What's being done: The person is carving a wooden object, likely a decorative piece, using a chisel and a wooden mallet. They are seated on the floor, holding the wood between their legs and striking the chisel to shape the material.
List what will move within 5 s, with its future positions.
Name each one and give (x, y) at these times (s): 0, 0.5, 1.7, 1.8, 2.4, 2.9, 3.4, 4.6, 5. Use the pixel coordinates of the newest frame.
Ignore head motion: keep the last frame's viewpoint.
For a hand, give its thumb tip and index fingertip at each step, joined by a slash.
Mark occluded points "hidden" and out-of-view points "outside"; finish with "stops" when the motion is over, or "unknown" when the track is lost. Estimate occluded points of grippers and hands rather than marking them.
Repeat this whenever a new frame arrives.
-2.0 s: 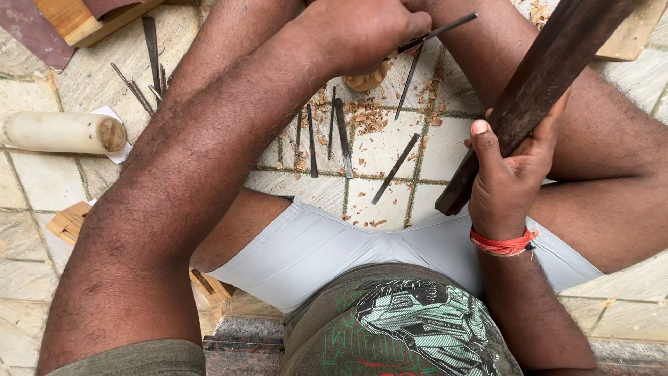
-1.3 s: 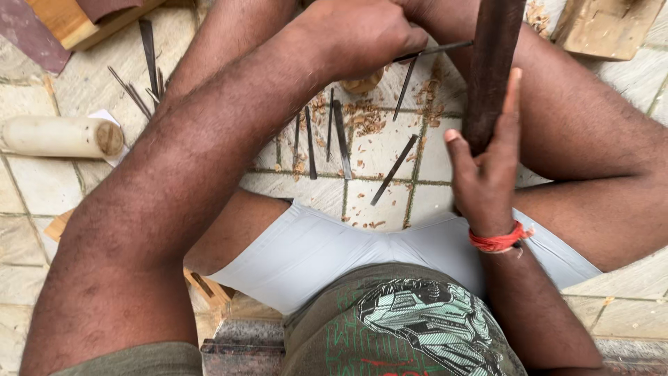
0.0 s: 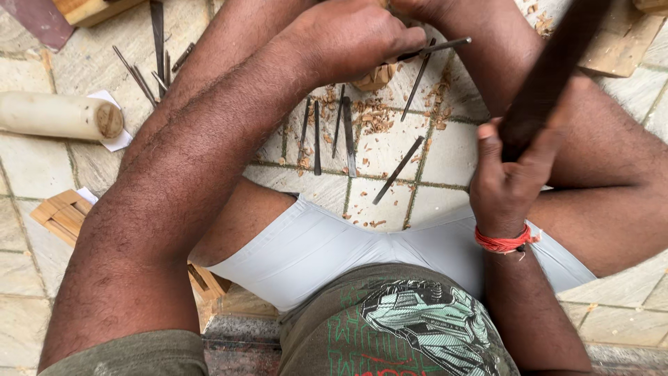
dark wooden mallet stick: (551, 73) (466, 57) (583, 88) (576, 87) (569, 90) (571, 89) (525, 79) (552, 74) (494, 64)
thin narrow metal chisel: (431, 49) (416, 48) (339, 39) (361, 22) (455, 28) (458, 38) (454, 38) (434, 34) (412, 42)
left hand: (386, 43)/(406, 42) (386, 48)/(390, 50) (349, 71)/(349, 58) (366, 56)/(366, 39) (419, 34)/(443, 23) (441, 35)/(443, 25) (419, 41)/(441, 35) (399, 43)/(422, 35) (392, 48)/(405, 38)
right hand: (479, 130)/(555, 100) (471, 124)/(531, 77) (555, 104)/(578, 70) (560, 96)/(575, 65) (553, 93)/(575, 57) (547, 98)/(588, 59) (491, 121)/(565, 79) (490, 121)/(559, 71) (495, 117)/(548, 69)

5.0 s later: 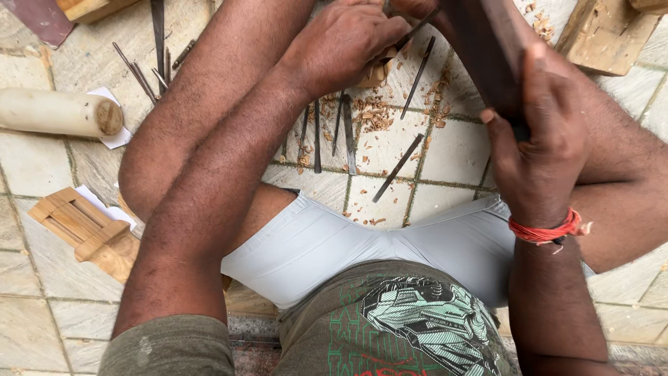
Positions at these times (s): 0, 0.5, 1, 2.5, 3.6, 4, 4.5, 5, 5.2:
dark wooden mallet stick: (488, 57) (469, 53) (596, 74) (581, 70) (564, 43) (559, 23) (520, 26) (549, 24) (498, 30)
thin narrow metal chisel: (409, 37) (377, 56) (370, 153) (379, 153) stops
wide flat metal chisel: (349, 134) (349, 134) (349, 134) (354, 127) (390, 10) (397, 11) (402, 7) (386, 12) (396, 7)
left hand: (389, 42)/(402, 33) (379, 60)/(385, 53) (355, 183)/(355, 177) (338, 148)/(336, 141) (394, 21)/(388, 9) (394, 23)/(400, 5) (390, 24)/(398, 6) (384, 14)/(394, 6) (389, 7)/(387, 19)
right hand: (490, 110)/(542, 61) (489, 119)/(529, 59) (592, 91)/(592, 57) (578, 88)/(576, 55) (529, 64)/(570, 4) (500, 59)/outside (504, 70)/outside (500, 76)/outside (504, 88)/(548, 6)

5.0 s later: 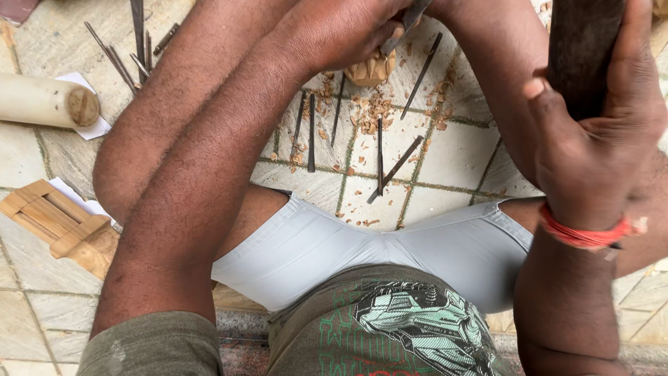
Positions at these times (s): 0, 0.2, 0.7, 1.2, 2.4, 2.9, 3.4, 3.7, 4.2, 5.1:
dark wooden mallet stick: (581, 52) (525, 53) (599, 80) (588, 70) (625, 95) (609, 93) (614, 90) (615, 90) (515, 82) (319, 40)
wide flat metal chisel: (407, 23) (419, 21) (377, 20) (414, 17) (312, 58) (293, 130) (305, 119) (313, 108) (321, 40) (359, 50)
left hand: (402, 22)/(413, 14) (409, 16)/(404, 27) (372, 31)/(372, 20) (413, 17)/(413, 13) (318, 94)/(309, 87) (298, 154)/(290, 145) (312, 146)/(298, 138) (325, 125)/(317, 122) (340, 40)/(333, 33) (356, 50)/(345, 50)
right hand: (522, 99)/(577, 26) (524, 110)/(583, 35) (555, 116)/(615, 56) (537, 111)/(617, 36) (589, 134)/(624, 91) (604, 122)/(604, 86) (605, 118)/(607, 82) (599, 119)/(610, 75) (482, 136)/(540, 42) (427, 39)/(368, 16)

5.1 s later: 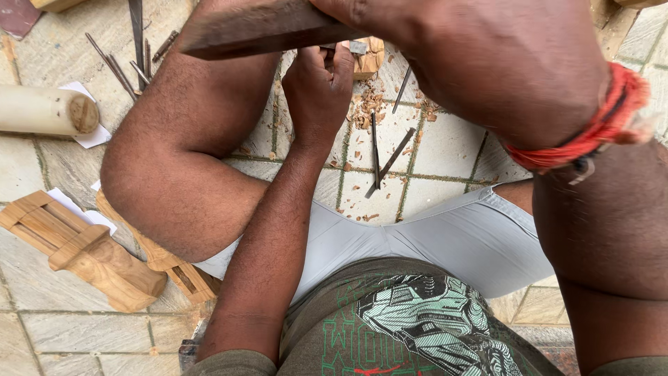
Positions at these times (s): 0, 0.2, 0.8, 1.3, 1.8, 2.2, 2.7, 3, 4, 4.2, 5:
dark wooden mallet stick: (303, 23) (297, 28) (325, 52) (474, 37) (561, 70) (560, 71) (557, 66) (563, 67) (546, 64) (540, 66) (476, 52)
wide flat metal chisel: (342, 47) (347, 49) (374, 112) (395, 162) (289, 60) (320, 145) (358, 151) stops
dark flared-tip metal chisel: (311, 144) (311, 144) (311, 144) (311, 144) (311, 144) (311, 144) (311, 144) (311, 144) (353, 25) (362, 28) (372, 25)
left hand: (340, 47)/(330, 48) (343, 52)/(335, 53) (354, 70)/(341, 65) (393, 141)/(399, 136) (317, 57)/(310, 50) (330, 148)/(325, 137) (305, 141)/(292, 143) (312, 142)/(302, 142) (359, 27)/outside (364, 31)/outside (369, 41)/(374, 6)
right hand: (404, 15)/outside (407, 22)/(354, 7) (411, 50)/(370, 36) (497, 95)/(517, 23) (546, 98)/(555, 78) (549, 92)/(554, 72) (545, 95)/(552, 78) (547, 96)/(551, 77) (526, 91)/(537, 65) (517, 94)/(531, 65) (466, 96)/(504, 26)

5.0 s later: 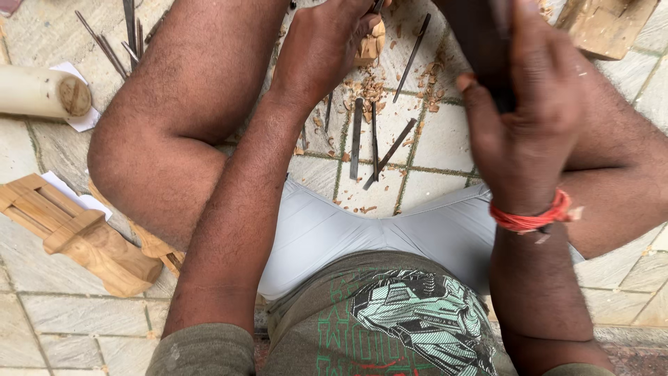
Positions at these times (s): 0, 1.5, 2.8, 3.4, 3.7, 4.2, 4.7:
dark wooden mallet stick: (482, 42) (423, 22) (476, 35) (468, 26) (452, 22) (486, 31) (495, 31)
dark flared-tip metal chisel: (376, 8) (345, 9) (349, 8) (350, 11) (351, 6) stops
left hand: (372, 25)/outside (355, 21)/outside (359, 19)/outside stops
right hand: (470, 88)/(514, 14) (461, 79)/(460, 9) (467, 87)/(497, 11) (475, 65)/(483, 11) (480, 82)/(489, 10) (484, 86)/(512, 15) (486, 69)/outside

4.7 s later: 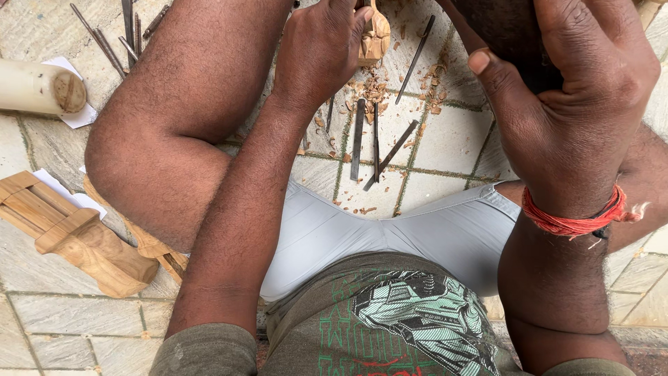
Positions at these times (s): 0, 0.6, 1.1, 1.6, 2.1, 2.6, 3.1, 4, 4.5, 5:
dark wooden mallet stick: (508, 33) (464, 21) (515, 38) (504, 33) (475, 33) (505, 41) (470, 36) (489, 42) (470, 31) (444, 26)
dark flared-tip metal chisel: (364, 5) (368, 3) (371, 3) (373, 3) (375, 3) (372, 3) (364, 4) (349, 6) (352, 4) (357, 6)
right hand: (497, 72)/outside (488, 74)/(493, 1) (498, 81)/(541, 10) (488, 74)/outside (479, 86)/(512, 15) (489, 88)/(541, 17) (477, 86)/(518, 23) (480, 89)/(524, 13) (486, 88)/(499, 14) (486, 91)/(488, 14)

